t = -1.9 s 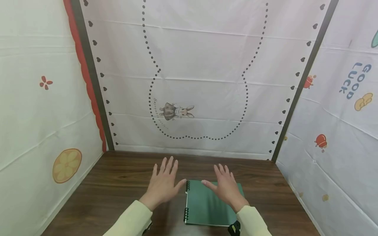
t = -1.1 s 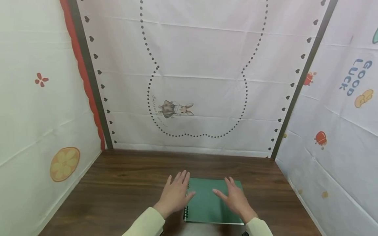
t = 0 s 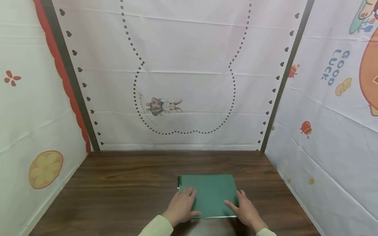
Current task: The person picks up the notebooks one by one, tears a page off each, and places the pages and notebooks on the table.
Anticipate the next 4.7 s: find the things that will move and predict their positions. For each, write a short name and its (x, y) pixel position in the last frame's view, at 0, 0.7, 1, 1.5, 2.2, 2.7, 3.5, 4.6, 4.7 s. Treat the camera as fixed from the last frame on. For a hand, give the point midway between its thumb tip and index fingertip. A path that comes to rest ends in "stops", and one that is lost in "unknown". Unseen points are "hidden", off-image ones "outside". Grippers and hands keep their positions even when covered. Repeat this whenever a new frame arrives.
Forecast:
green spiral notebook: (207, 195) (207, 195) (209, 195) (209, 194) (209, 193) (208, 193) (205, 193) (202, 191) (201, 191)
left hand: (191, 200) (194, 208) (193, 208) (193, 206) (191, 204) (188, 204) (185, 200) (175, 193) (173, 195)
right hand: (223, 194) (223, 198) (223, 197) (224, 196) (229, 190) (232, 189) (220, 202) stops

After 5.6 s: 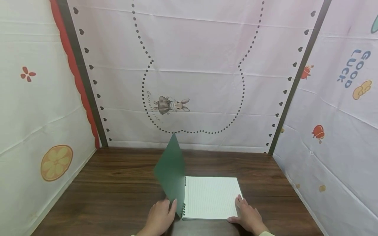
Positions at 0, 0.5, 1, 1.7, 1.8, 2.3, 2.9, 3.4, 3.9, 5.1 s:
green spiral notebook: (195, 190) (192, 190) (186, 193) (183, 197) (182, 197) (182, 197) (182, 196) (182, 197) (182, 196) hidden
left hand: (167, 205) (167, 205) (163, 207) (162, 211) (161, 212) (158, 216) (161, 202) (166, 191) (171, 194) unknown

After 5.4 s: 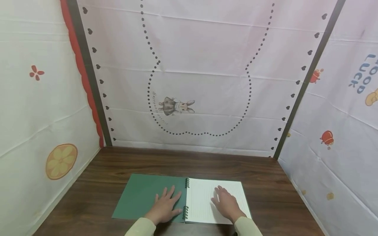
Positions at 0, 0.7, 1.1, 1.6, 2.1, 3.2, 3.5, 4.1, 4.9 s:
right hand: (206, 192) (194, 189) (188, 188) (184, 186) unknown

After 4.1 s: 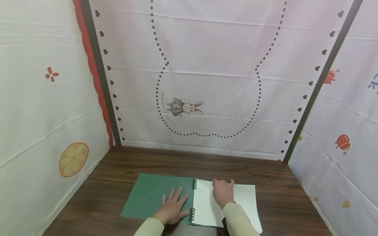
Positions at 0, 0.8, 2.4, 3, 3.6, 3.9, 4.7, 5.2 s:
right hand: (206, 185) (209, 185) (237, 190) (245, 193) (242, 193) (238, 199) (238, 204) (238, 201)

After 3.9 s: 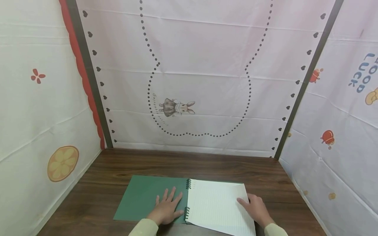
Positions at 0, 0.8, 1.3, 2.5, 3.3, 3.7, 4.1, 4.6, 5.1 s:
white lined notebook page: (219, 206) (219, 205) (219, 205) (219, 204) (222, 202) (223, 194) (224, 194) (215, 197) (209, 201)
right hand: (232, 196) (232, 202) (232, 198) (232, 199) (235, 193) (240, 185) (241, 185) (232, 186) (227, 190)

